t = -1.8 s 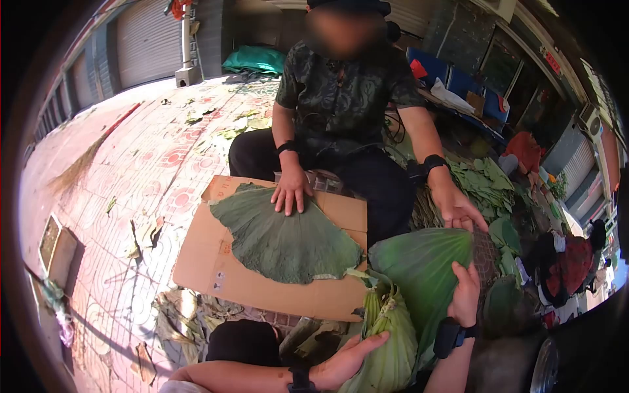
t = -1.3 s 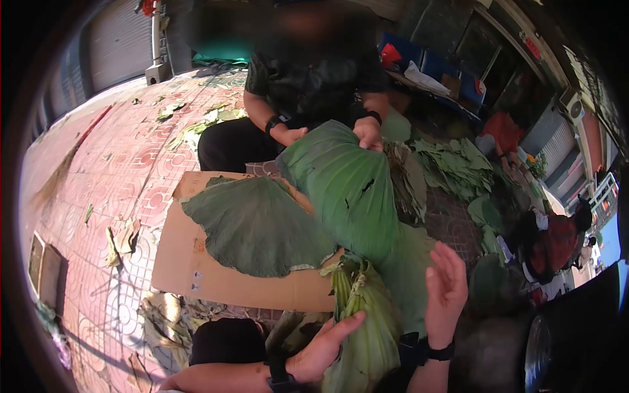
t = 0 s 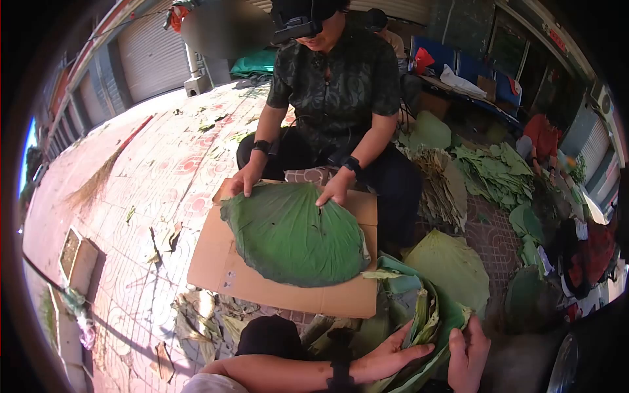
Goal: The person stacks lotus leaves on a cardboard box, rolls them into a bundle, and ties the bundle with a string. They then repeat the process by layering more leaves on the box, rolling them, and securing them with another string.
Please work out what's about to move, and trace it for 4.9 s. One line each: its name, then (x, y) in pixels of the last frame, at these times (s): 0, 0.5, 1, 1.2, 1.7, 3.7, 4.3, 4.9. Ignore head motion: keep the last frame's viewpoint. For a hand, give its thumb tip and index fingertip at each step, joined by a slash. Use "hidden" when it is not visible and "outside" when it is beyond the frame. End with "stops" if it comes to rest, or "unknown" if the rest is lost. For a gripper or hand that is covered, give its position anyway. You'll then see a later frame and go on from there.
bunch of folded lotus leaves: (418, 324) (414, 318) (412, 317) (412, 316) (410, 317) (435, 311) (431, 313) (426, 314)
large green lotus leaf: (297, 234) (284, 236) (283, 235) (283, 236) (283, 241) (325, 236) (330, 224) (345, 216)
left hand: (430, 344)/(431, 323) (424, 348)/(422, 323) (424, 349)/(424, 320) (424, 349)/(425, 321) (423, 350)/(423, 320) (419, 352)/(419, 348) (415, 351)/(418, 345) (412, 351)/(417, 344)
right hand: (454, 331)/(463, 314) (447, 331)/(455, 314) (444, 331)/(451, 326) (443, 331)/(450, 327) (443, 331)/(451, 324) (444, 340)/(457, 331) stops

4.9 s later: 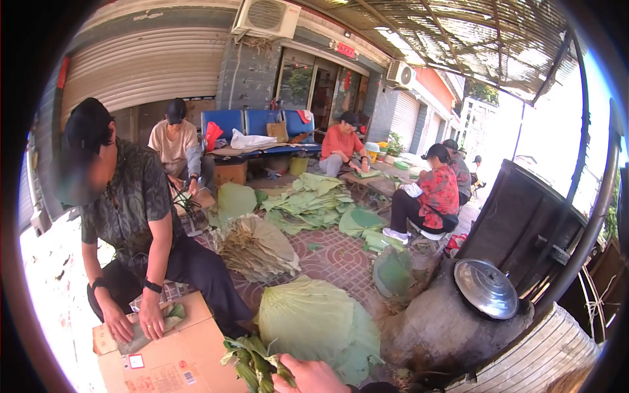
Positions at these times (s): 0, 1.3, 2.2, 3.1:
bunch of folded lotus leaves: (255, 365) (257, 363) (255, 366) (267, 371)
large green lotus leaf: (150, 329) (150, 334) (105, 277) (136, 269)
right hand: (277, 379)/(286, 365) (282, 375)/(290, 365) (279, 374)/(288, 362) (296, 353)/(297, 350)

